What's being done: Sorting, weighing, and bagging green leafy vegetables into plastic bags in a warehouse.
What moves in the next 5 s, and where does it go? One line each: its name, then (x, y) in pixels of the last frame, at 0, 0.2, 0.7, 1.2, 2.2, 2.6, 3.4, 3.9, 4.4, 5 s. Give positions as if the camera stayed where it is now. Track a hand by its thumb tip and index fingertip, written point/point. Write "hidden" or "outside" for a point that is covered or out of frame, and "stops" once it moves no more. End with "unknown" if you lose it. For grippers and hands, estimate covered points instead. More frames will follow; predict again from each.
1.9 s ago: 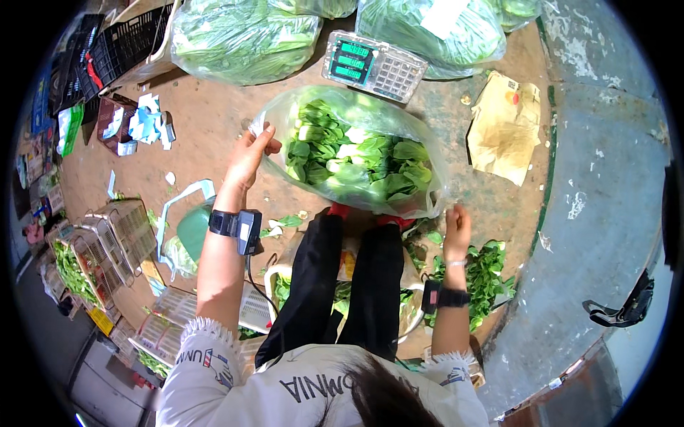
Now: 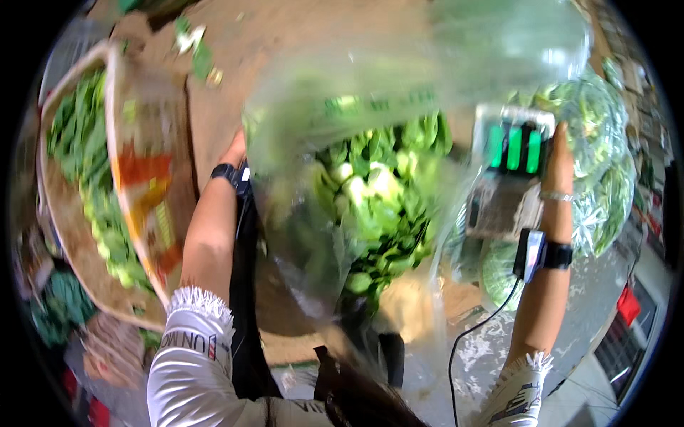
clear plastic bag of bok choy: (358, 187) (311, 212) (301, 297) stops
left hand: (263, 118)/(269, 113) (253, 204)/(257, 195) (283, 247)/(292, 239) (261, 351)/(268, 348) (246, 377)/(236, 364) (248, 366)/(235, 345) (247, 373)/(232, 349) (247, 361)/(241, 349) (239, 356)/(233, 343) (238, 359)/(234, 346)
right hand: (559, 114)/(544, 120) (494, 28)/(486, 46) (453, 18)/outside (324, 386)/(318, 382) (236, 292)/(228, 293) (245, 345)/(220, 336) (240, 351)/(228, 336) (244, 353)/(242, 340) (210, 324)/(205, 321) (207, 309)/(200, 302)

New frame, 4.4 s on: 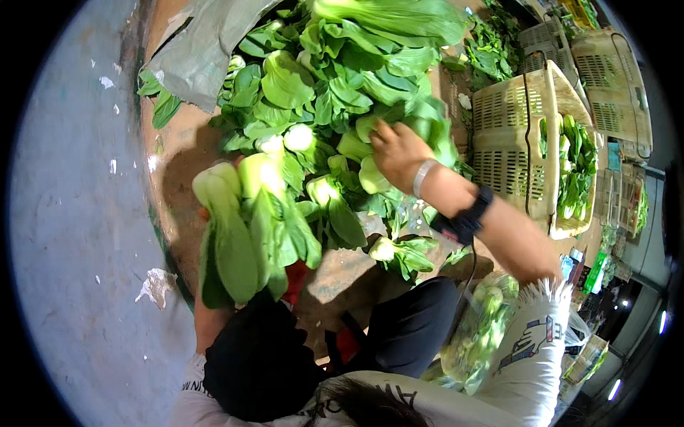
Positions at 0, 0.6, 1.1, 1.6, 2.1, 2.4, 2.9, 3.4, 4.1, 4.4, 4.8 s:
bunch of large bok choy: (254, 222) (263, 215) (484, 347) (544, 405) (513, 329) (521, 321) (534, 313) (553, 310) hidden hidden hidden
bunch of small bok choy: hidden hidden hidden hidden hidden hidden hidden hidden (355, 304) (283, 261) (295, 304)
left hand: (249, 197)/(261, 177) (244, 197)/(258, 180) (514, 264)/(488, 244) (549, 375)/(534, 381) (489, 327)/(476, 321) (500, 326)/(497, 312) (502, 326)/(502, 312) (552, 342)/(548, 330) (369, 282)/(348, 272) (290, 240)/(291, 230) (278, 302)/(286, 279)
right hand: (392, 170)/(384, 152) (413, 172)/(398, 149) (510, 355)/(475, 313) (523, 417)/(508, 408) (536, 325)/(520, 316) (514, 324)/(522, 304) (516, 323)/(531, 304) (513, 352)/(517, 342) (365, 325)/(363, 296) (329, 213)/(352, 204) (317, 302)/(334, 292)

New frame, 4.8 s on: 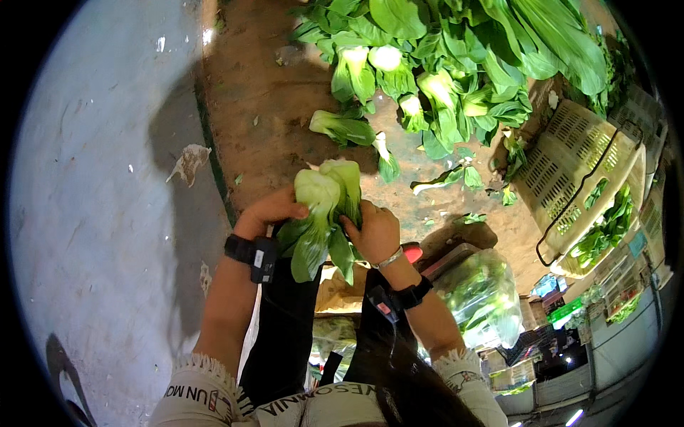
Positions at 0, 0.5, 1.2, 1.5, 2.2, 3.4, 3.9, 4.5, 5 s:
bunch of small bok choy: (324, 213) (315, 158) (307, 164) (310, 100) (308, 120) (467, 331) (456, 309) (449, 303) (466, 320)
left hand: (311, 211)/(322, 185) (294, 157)/(297, 143) (282, 154)/(288, 150) (278, 109)/(284, 78) (256, 136)/(260, 127) (471, 337)/(469, 328) (452, 306)/(451, 295) (446, 308)/(446, 291) (470, 320)/(483, 313)
right hand: (344, 218)/(362, 214) (406, 110)/(427, 98) (327, 143)/(342, 129) (340, 93)/(360, 70) (328, 134)/(362, 88) (477, 334)/(483, 323) (475, 318)/(483, 306) (472, 302)/(474, 299) (472, 315)/(483, 312)

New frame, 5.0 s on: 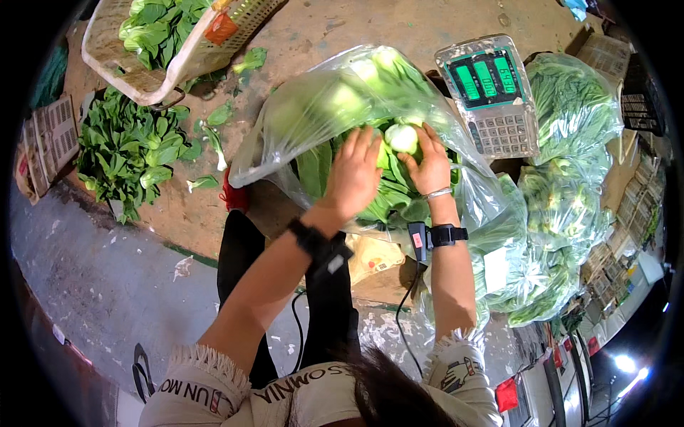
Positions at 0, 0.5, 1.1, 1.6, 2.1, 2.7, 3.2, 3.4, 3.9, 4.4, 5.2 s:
clear plastic bag of bok choy: (358, 144) (358, 144) (362, 149) (352, 160) (370, 160) (164, 226) stops
bunch of small bok choy: (393, 171) (377, 167) (371, 183) (371, 183) (371, 183) hidden hidden hidden hidden hidden hidden
bunch of bok choy: hidden hidden hidden hidden hidden (106, 171) (109, 204) (109, 207) (105, 229) (109, 251) (111, 236)
left hand: (381, 168)/(381, 136) (358, 179)/(359, 152) (269, 171)/(249, 133) (258, 144)/(235, 106) (169, 230)/(167, 207) (93, 187)/(95, 189) (104, 210)/(113, 203) (105, 205)/(110, 195) (99, 241)/(110, 216) (100, 254)/(108, 232) (106, 237)/(115, 216)
right hand: (401, 153)/(418, 125) (391, 150)/(411, 126) (408, 228)/(426, 213) (429, 284)/(427, 283) (445, 266)/(464, 257) (100, 159)/(96, 150) (98, 180)/(95, 166) (98, 152)/(93, 145) (101, 217)/(105, 196) (105, 233)/(115, 228) (127, 189)/(118, 171)

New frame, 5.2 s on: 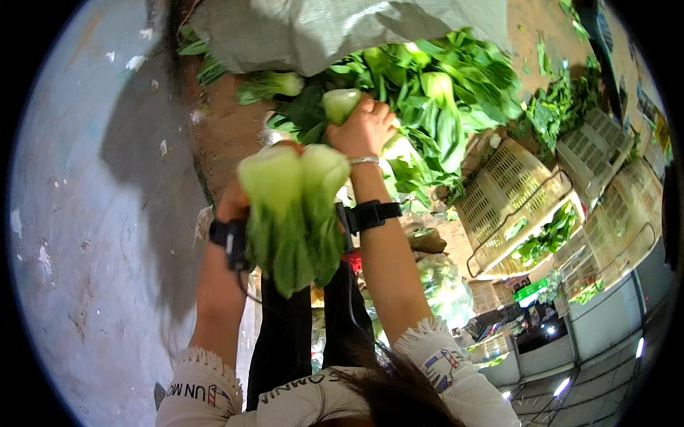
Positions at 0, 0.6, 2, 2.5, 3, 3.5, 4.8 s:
clear plastic bag of bok choy: (440, 290) (440, 290) (440, 290) (440, 290) (440, 290) (440, 290) (428, 319)
bunch of bok choy: (294, 211) (346, 178) (395, 335) (399, 313) (398, 295) (399, 299) (404, 297)
left hand: (263, 185)/(297, 147) (340, 169)/(335, 144) (428, 371)/(436, 339) (418, 339)/(415, 332) (403, 319)/(409, 321) (399, 318)/(411, 318) (396, 324)/(405, 323)
right hand: (335, 127)/(368, 97) (376, 176)/(394, 146) (410, 361)/(410, 341) (406, 333)/(403, 324) (398, 315)/(389, 312) (392, 340)/(392, 338) (410, 351)/(410, 349)

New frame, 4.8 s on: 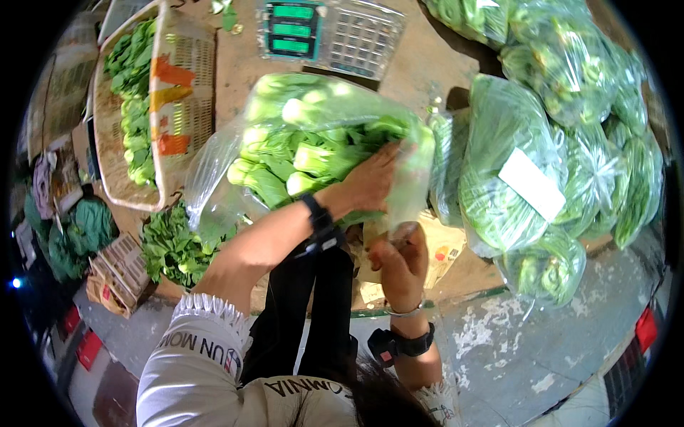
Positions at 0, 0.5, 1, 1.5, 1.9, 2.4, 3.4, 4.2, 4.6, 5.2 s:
clear plastic bag of bok choy: (321, 155) (311, 164) (272, 163) (320, 157) (355, 134) (259, 154) stops
bunch of bok choy: (379, 149) (392, 184) (392, 184) hidden hidden hidden hidden hidden hidden hidden
handful of bok choy: hidden hidden hidden hidden hidden hidden hidden (189, 213) (203, 245) (191, 250)
left hand: (393, 205)/(414, 167) (172, 178)/(180, 182) (142, 166)/(152, 163) (212, 190)/(191, 173) (224, 267)/(221, 258) (212, 275)/(214, 275) (216, 293)/(215, 284) (225, 292)/(225, 279) (228, 290)/(228, 278) (215, 286)/(217, 272)
right hand: (386, 245)/(395, 234) (417, 247)/(414, 245) (374, 226)/(378, 225) (418, 227)/(442, 207) (421, 218)/(438, 205) (219, 255)/(216, 253) (208, 279)/(192, 271) (190, 212)/(182, 208) (209, 251)/(204, 247) (196, 256)/(190, 247)

